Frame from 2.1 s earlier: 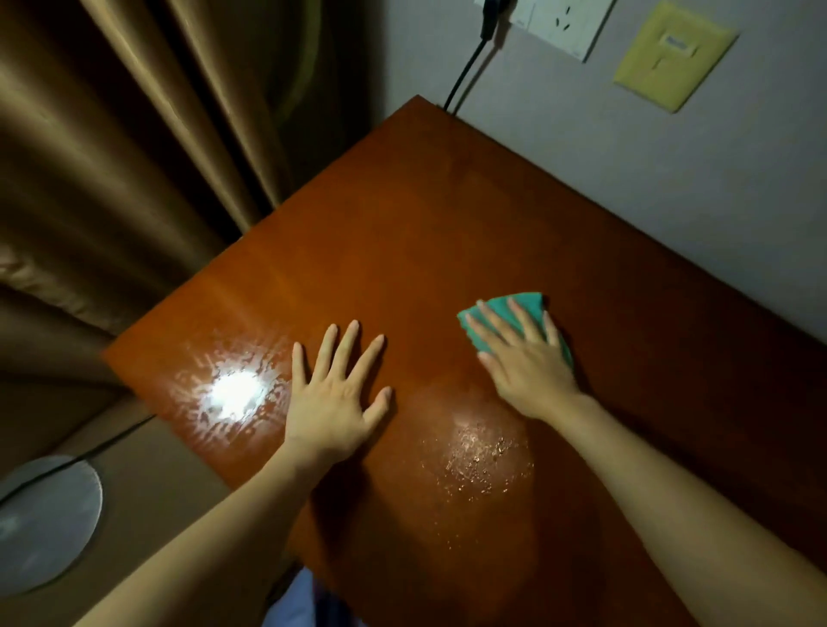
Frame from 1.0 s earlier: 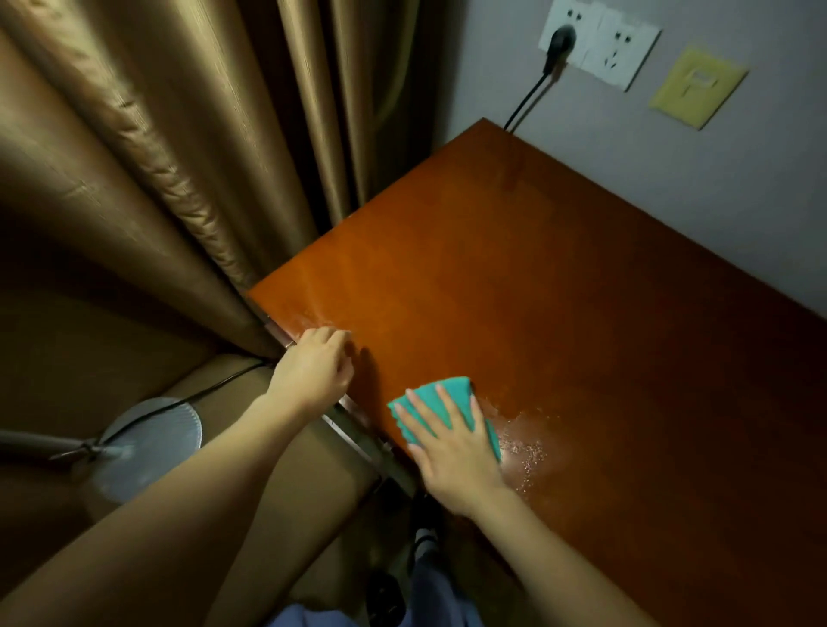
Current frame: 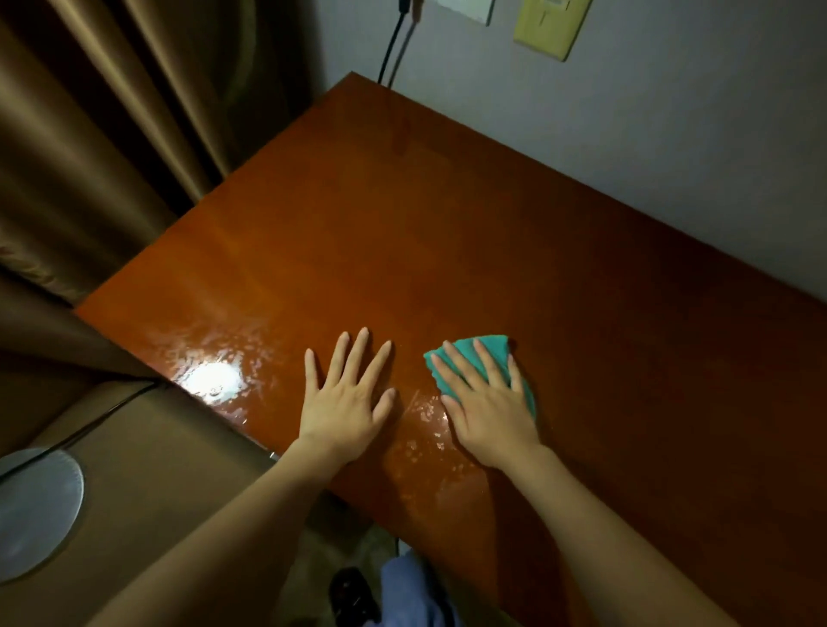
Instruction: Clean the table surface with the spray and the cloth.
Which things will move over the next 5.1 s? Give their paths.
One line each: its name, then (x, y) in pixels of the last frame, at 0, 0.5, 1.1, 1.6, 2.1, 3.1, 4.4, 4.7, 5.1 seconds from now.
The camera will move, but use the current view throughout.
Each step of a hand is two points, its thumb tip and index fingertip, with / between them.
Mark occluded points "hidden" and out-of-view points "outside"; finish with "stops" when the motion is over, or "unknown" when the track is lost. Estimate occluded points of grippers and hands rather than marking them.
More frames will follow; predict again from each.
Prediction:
teal cleaning cloth: (481, 372) (484, 333) (524, 278) (512, 221) (511, 198) (556, 196) (547, 240) (546, 223) (571, 282)
left hand: (395, 384)/(387, 333) (430, 322)/(413, 273) (456, 268)/(432, 229) (469, 242)/(445, 205) (471, 225)/(450, 191) (513, 230)/(487, 191) (508, 281)/(492, 234) (508, 283)/(491, 235) (489, 332)/(473, 280)
right hand: (445, 397)/(442, 357) (457, 362)/(448, 322) (496, 299)/(485, 268) (486, 238)/(475, 205) (488, 214)/(476, 187) (526, 198)/(527, 169) (516, 254)/(509, 220) (512, 215)/(517, 188) (541, 283)/(541, 249)

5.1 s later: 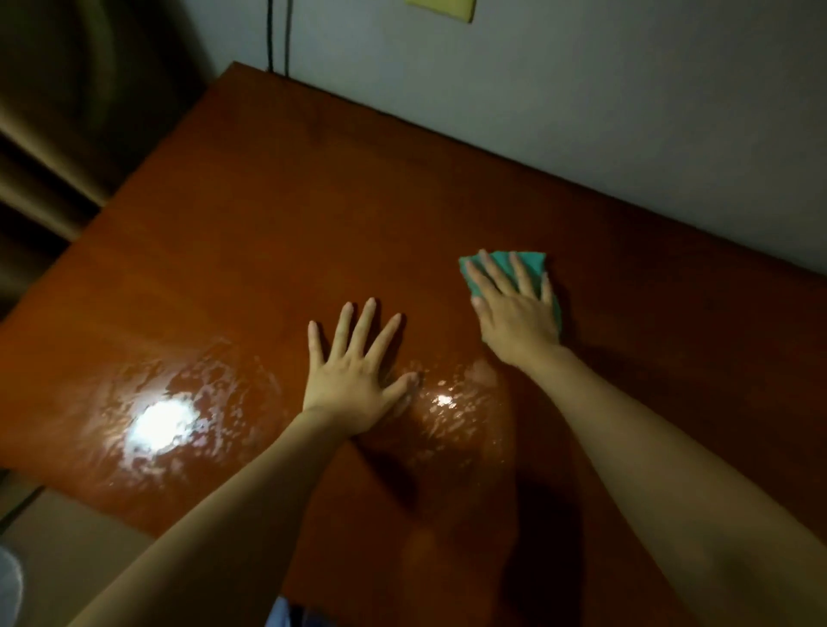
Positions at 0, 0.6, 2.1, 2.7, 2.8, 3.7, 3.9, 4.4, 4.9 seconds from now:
teal cleaning cloth: (510, 287) (498, 341) (426, 581) (515, 568) (572, 548) (642, 342) (585, 356) (597, 312) (586, 247)
left hand: (417, 368)/(397, 305) (380, 457)/(360, 380) (335, 528)/(327, 464) (435, 522)/(417, 448) (447, 511)/(431, 436) (519, 399)/(491, 331) (537, 374)/(508, 307) (549, 350)/(519, 283) (547, 340)/(525, 269)
right hand: (477, 292)/(473, 252) (453, 341)/(456, 299) outside/(373, 568) (475, 611)/(462, 540) (529, 568)/(516, 509) (593, 329)/(605, 290) (544, 367)/(535, 325) (556, 320)/(553, 279) (548, 249)/(546, 212)

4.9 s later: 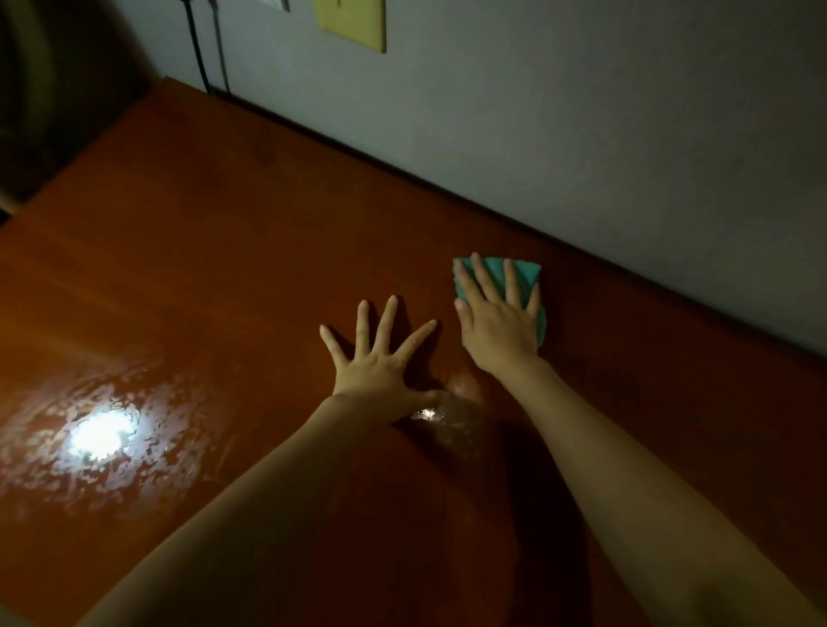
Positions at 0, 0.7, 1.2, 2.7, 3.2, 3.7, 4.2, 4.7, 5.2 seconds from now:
teal cleaning cloth: (500, 295) (480, 288) (456, 278) (537, 399) (427, 420) (387, 380) (445, 449) outside outside
left hand: (447, 394)/(433, 314) (435, 361)/(431, 298) (438, 360)/(413, 286) (437, 463)/(410, 375) (413, 552)/(398, 456) (306, 548)/(284, 457) (310, 592)/(281, 491) outside/(294, 535) outside/(309, 572)
right hand: (460, 294)/(462, 254) (450, 311)/(434, 275) (424, 296)/(411, 257) (500, 418)/(486, 370) (386, 438)/(376, 390) (344, 392)/(334, 347) (396, 445)/(401, 395) outside/(435, 589) outside

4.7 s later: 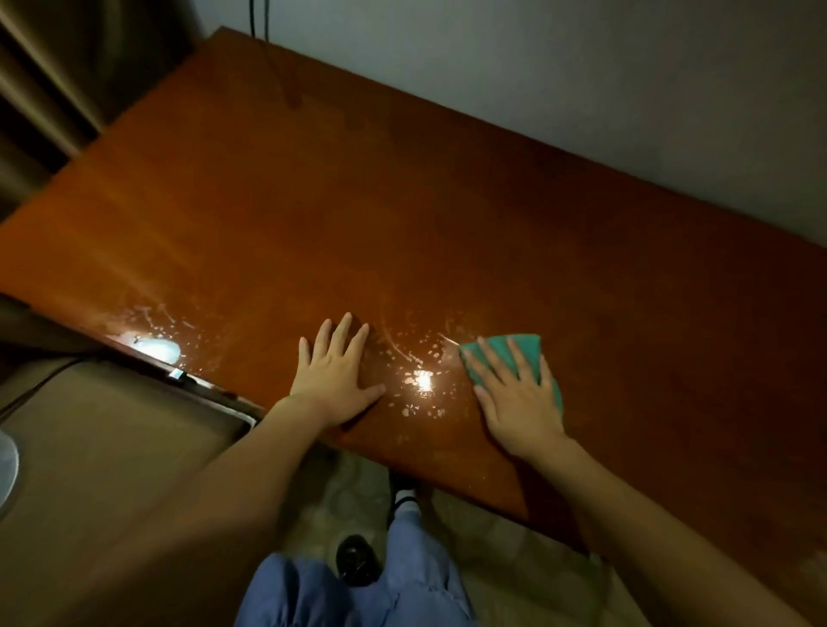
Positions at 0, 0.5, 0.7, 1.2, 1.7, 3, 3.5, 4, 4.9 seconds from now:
teal cleaning cloth: (510, 372) (457, 431) (513, 408) (543, 439) (531, 368) (542, 293) (537, 248) (551, 192) (594, 200)
left hand: (389, 380)/(365, 313) (384, 405)/(378, 335) (407, 398)/(401, 338) (450, 386)/(434, 329) (486, 351)/(473, 293) (487, 258)/(480, 213) (503, 218)/(496, 180) (510, 207)/(500, 170) (510, 208)/(498, 170)
right hand: (474, 381)/(469, 343) (421, 462)/(405, 416) (474, 408)/(476, 367) (507, 457)/(503, 411) (492, 384)/(486, 348) (515, 315)/(504, 289) (506, 258)/(504, 229) (524, 188)/(527, 163) (566, 206)/(559, 185)

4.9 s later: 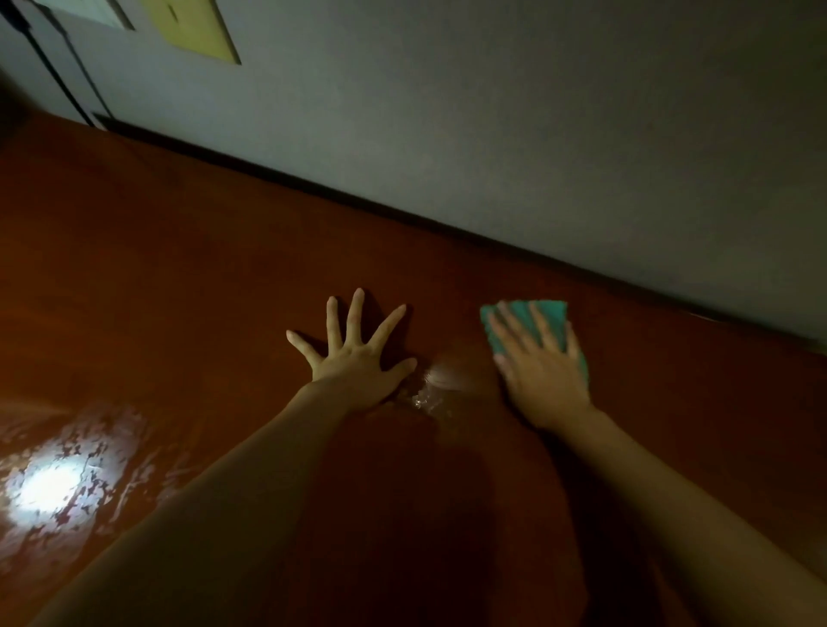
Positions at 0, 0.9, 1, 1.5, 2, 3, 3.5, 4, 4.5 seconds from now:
teal cleaning cloth: (532, 340) (569, 307) (524, 313) (601, 317) (595, 388) (539, 456) (579, 538) outside outside
left hand: (419, 359)/(403, 299) (462, 394)/(446, 330) (461, 395)/(445, 332) (459, 395)/(444, 332) (460, 397)/(446, 332) (435, 524)/(431, 449) (422, 591)/(419, 508) outside/(400, 540) outside/(362, 610)
right hand: (494, 352)/(488, 311) (526, 299)/(538, 260) (482, 314)/(487, 270) (561, 307)/(572, 272) (559, 406)/(550, 358) (492, 453)/(502, 403) (529, 524)/(544, 471) outside/(480, 602) outside

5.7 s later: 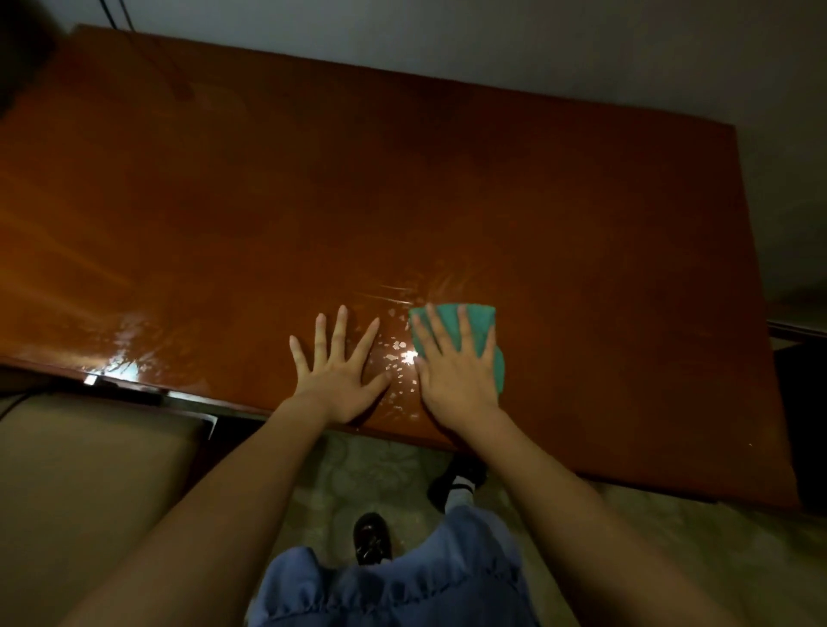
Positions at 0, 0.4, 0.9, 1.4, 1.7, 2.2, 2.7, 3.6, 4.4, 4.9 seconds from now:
teal cleaning cloth: (456, 343) (572, 337) (555, 278) (542, 229) (588, 174) (573, 170) (533, 136) (633, 129) (629, 121) (681, 186)
left hand: (392, 371)/(374, 315) (454, 350)/(431, 294) (483, 312)/(457, 255) (505, 247)/(478, 197) (503, 245)/(477, 190) (509, 225)/(481, 173) (510, 203)/(482, 152) (560, 192)/(528, 140) (562, 193)/(531, 140) (564, 205)/(529, 155)
right hand: (414, 351)/(418, 307) (532, 339)/(534, 301) (523, 295)/(513, 259) (514, 247)/(501, 222) (554, 173)/(558, 145) (544, 185)/(533, 160) (508, 152)/(497, 126) (600, 131)/(600, 108) (596, 117)/(601, 92) (644, 185)/(648, 156)

